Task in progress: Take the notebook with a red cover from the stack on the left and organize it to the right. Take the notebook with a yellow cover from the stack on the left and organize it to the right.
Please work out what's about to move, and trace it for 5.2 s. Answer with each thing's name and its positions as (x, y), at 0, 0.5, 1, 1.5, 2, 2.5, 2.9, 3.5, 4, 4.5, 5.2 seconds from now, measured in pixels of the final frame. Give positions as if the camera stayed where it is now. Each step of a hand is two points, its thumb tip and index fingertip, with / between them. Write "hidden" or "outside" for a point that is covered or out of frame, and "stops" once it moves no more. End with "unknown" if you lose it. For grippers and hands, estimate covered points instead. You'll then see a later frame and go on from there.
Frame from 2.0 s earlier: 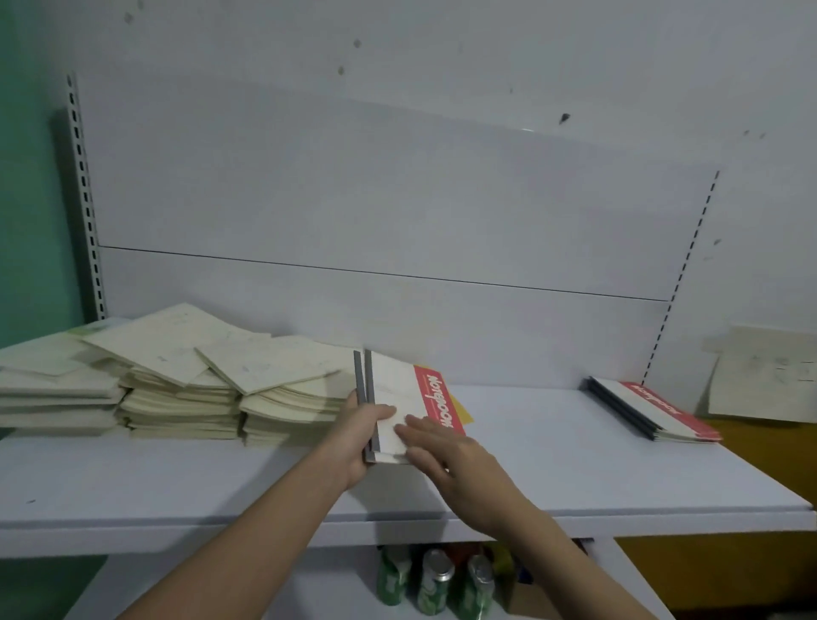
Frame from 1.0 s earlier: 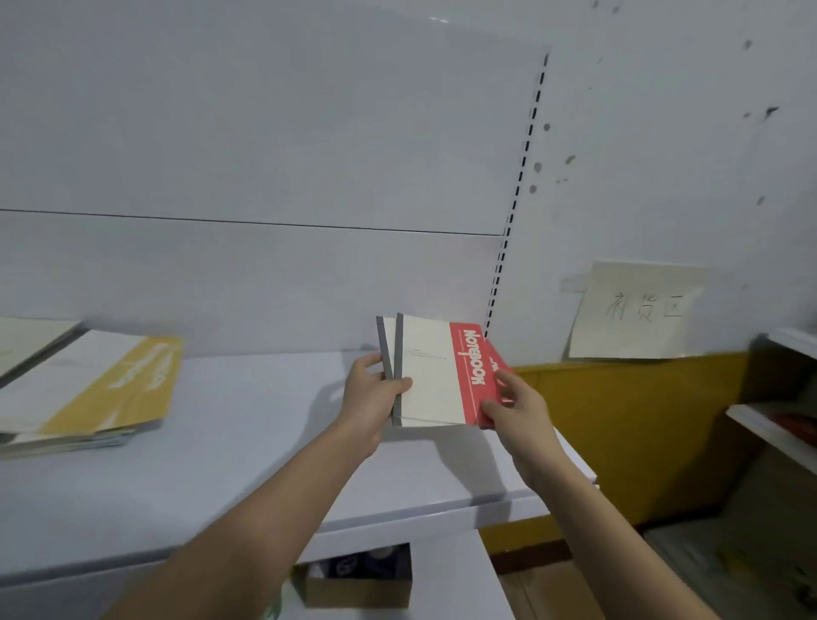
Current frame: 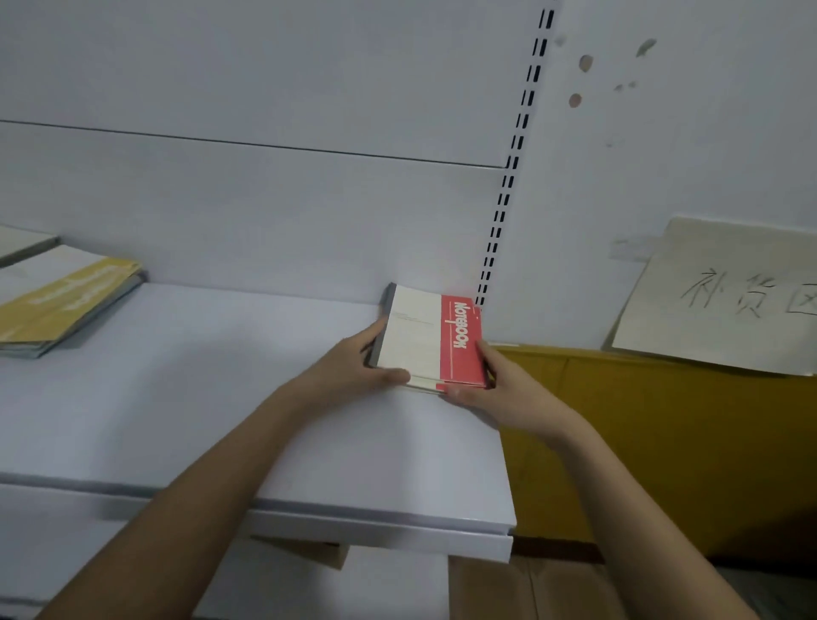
red-cover notebooks: (430, 337) (426, 335) (421, 321) stops
yellow-cover notebooks: (57, 294) (57, 294) (57, 294) (57, 294) (57, 294) (11, 290) outside outside outside outside outside
left hand: (406, 376)/(405, 314) (405, 387)/(401, 308) (281, 377)/(267, 346) outside outside outside outside outside outside outside outside
right hand: (446, 392)/(456, 346) (459, 386)/(467, 336) (328, 352)/(343, 320) outside outside outside outside outside outside outside outside

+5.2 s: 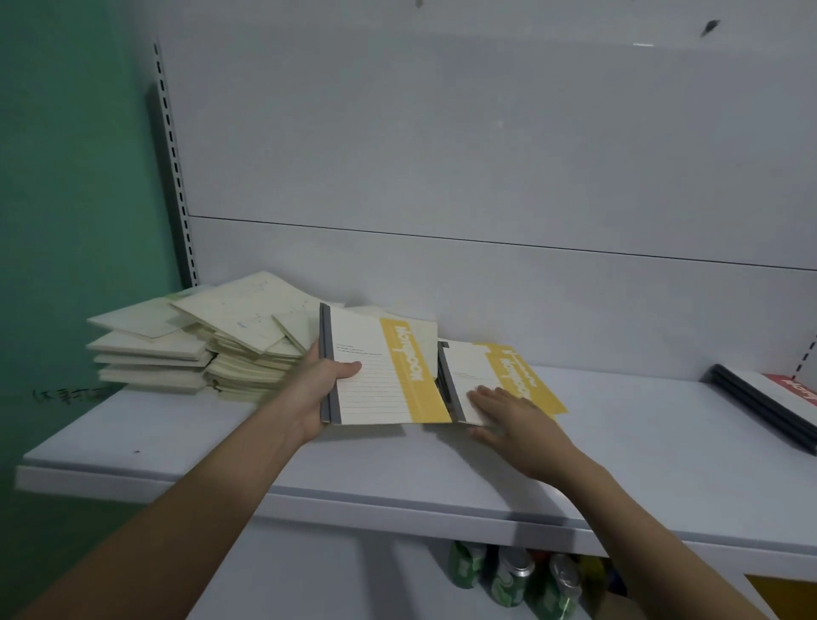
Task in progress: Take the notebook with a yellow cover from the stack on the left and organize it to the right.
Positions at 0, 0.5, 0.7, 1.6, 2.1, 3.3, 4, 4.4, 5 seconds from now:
yellow-cover notebooks: (380, 369) (440, 379) (470, 395) (682, 413) (686, 414) (699, 413) stops
yellow-cover notebooks: hidden hidden hidden (507, 375) (507, 375) (507, 375) (484, 365) (484, 377) (414, 344)
left hand: (360, 367)/(356, 341) (424, 354)/(417, 349) (455, 391)/(440, 357) (662, 417)/(652, 414) (704, 414)/(666, 375) (511, 380)/(491, 372) (471, 373)/(481, 391) (463, 377)/(474, 367) (400, 342)/(389, 314)
right hand: (468, 426)/(472, 395) (426, 428)/(420, 387) (507, 400)/(504, 367) (739, 417)/(732, 415) (740, 414)/(726, 408) (535, 397)/(527, 366) (508, 388)/(491, 361) (515, 392)/(488, 371) (480, 413)/(480, 394)

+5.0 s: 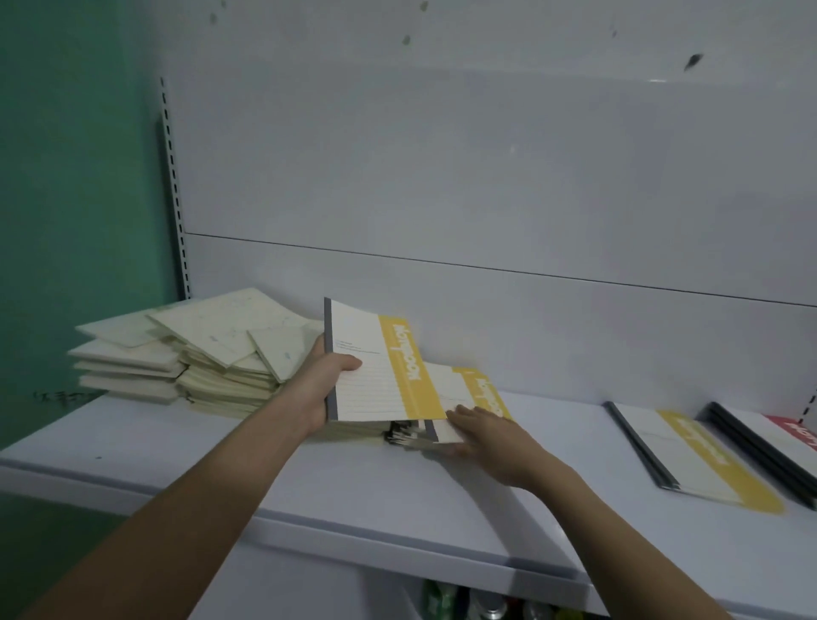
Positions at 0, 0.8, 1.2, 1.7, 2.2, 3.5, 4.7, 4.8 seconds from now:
yellow-cover notebooks: (379, 366) (393, 375) (372, 375) (401, 398) (460, 405) (670, 447) (689, 451) (689, 451)
left hand: (358, 363)/(353, 334) (374, 371)/(367, 343) (350, 373)/(344, 345) (374, 386)/(369, 355) (440, 404)/(431, 373) (653, 444)/(639, 449) (583, 419)/(570, 405) (535, 409)/(525, 402)
right hand: (440, 440)/(447, 420) (453, 375)/(435, 365) (430, 445)/(445, 427) (475, 378)/(459, 367) (473, 433)/(464, 405) (722, 459)/(711, 448) (660, 416)/(647, 431) (609, 407)/(601, 425)

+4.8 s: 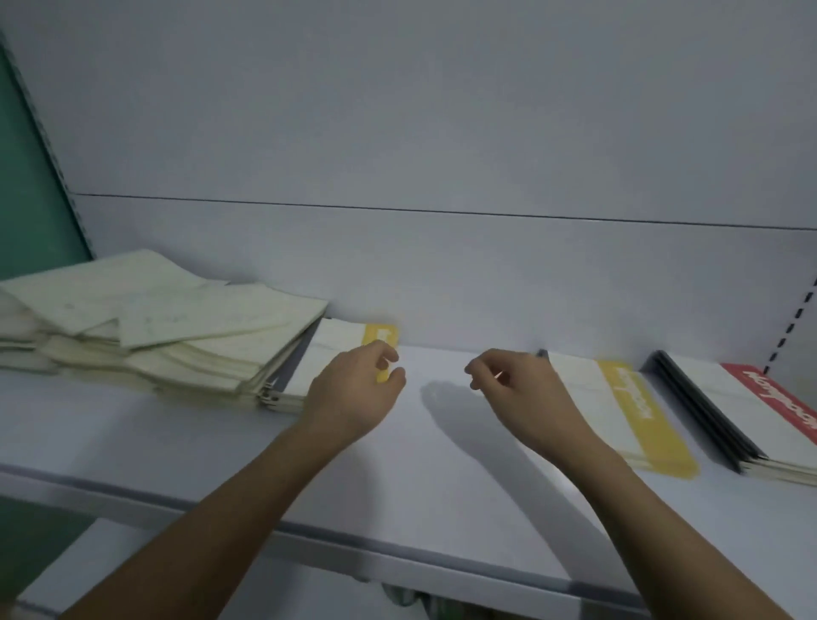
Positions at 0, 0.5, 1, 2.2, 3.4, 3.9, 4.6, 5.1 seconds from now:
yellow-cover notebooks: (332, 353) (332, 353) (308, 349) (273, 331) (278, 319) (376, 336) (589, 395) (599, 403)
left hand: (401, 368)/(397, 361) (259, 391)/(268, 395) (276, 329)/(292, 352) (212, 298)/(237, 308) (223, 313)/(233, 296) (350, 336)/(353, 316) (551, 411)/(549, 386) (560, 400)/(571, 391)
right hand: (477, 363)/(471, 384) (266, 410)/(316, 375) (268, 373)/(266, 345) (250, 309)/(245, 307) (362, 307)/(368, 349) (337, 369)/(349, 337) (655, 431)/(639, 403) (661, 426)/(666, 439)

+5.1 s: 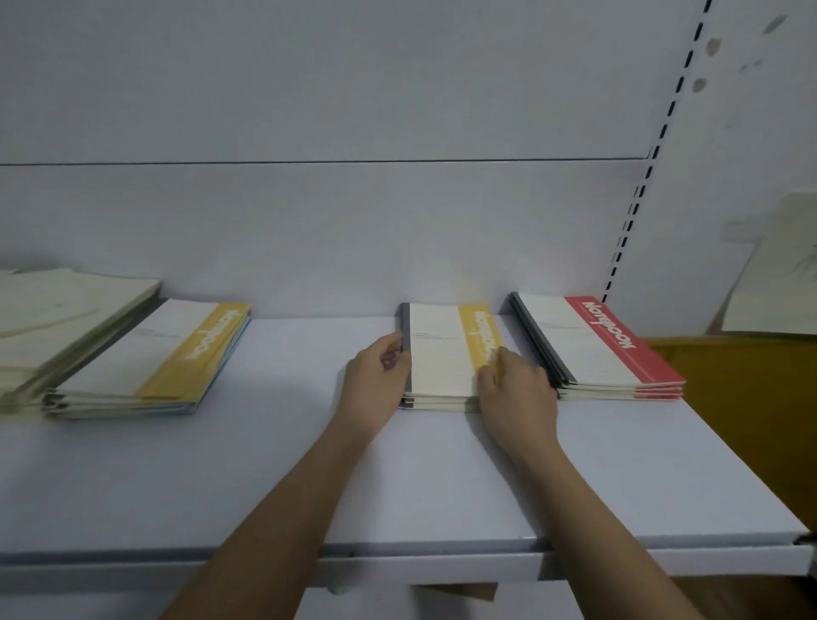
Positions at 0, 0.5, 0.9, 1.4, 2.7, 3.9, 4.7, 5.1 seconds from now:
yellow-cover notebooks: (156, 350) (156, 350) (156, 350) (156, 350) (37, 316) (14, 327) (73, 324) (240, 321)
left hand: (402, 356)/(411, 345) (385, 352)/(396, 338) (167, 413)/(185, 399) outside/(16, 437) outside outside outside/(25, 297) (191, 330)/(176, 306)
right hand: (494, 367)/(498, 379) (490, 357)/(496, 334) (271, 395)/(268, 367) (62, 427)/(118, 398) (44, 421)/(118, 384) (74, 425)/(106, 402) outside (241, 366)/(275, 324)

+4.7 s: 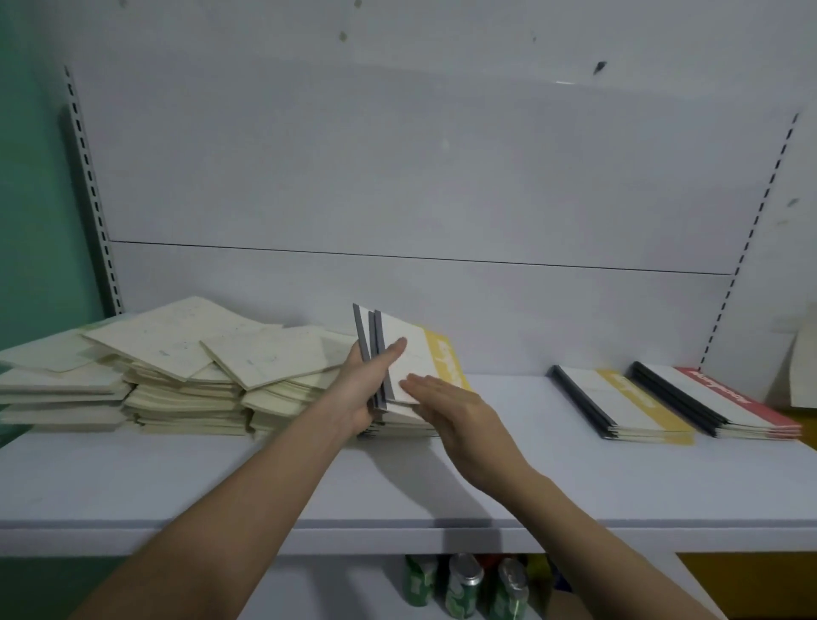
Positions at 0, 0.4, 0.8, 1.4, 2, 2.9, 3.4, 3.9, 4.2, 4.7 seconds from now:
yellow-cover notebooks: (412, 362) (495, 368) (607, 388) (623, 395) stops
yellow-cover notebook: hidden (401, 394) (401, 394) (401, 394) (401, 394) (401, 394) (430, 365) (360, 341) (339, 348) (367, 374)
yellow-cover notebook: hidden hidden hidden hidden hidden hidden (418, 396) (418, 396) (418, 396) (421, 328)
left hand: (406, 344)/(395, 342) (490, 370)/(464, 354) (593, 400)/(573, 375) (653, 432)/(605, 373) (648, 437)/(605, 377) (377, 426)/(380, 429) (395, 354)/(398, 373) (350, 353)/(355, 343) (326, 352)/(326, 341) (345, 358)/(348, 349)
right hand: (419, 405)/(401, 384) (548, 394)/(550, 369) (668, 404)/(657, 391) (660, 412)/(657, 414) (663, 408)/(654, 405) (406, 431)/(412, 392) (458, 380)/(441, 366) (414, 420)/(439, 377) (403, 437)/(407, 407) (437, 332)/(422, 342)

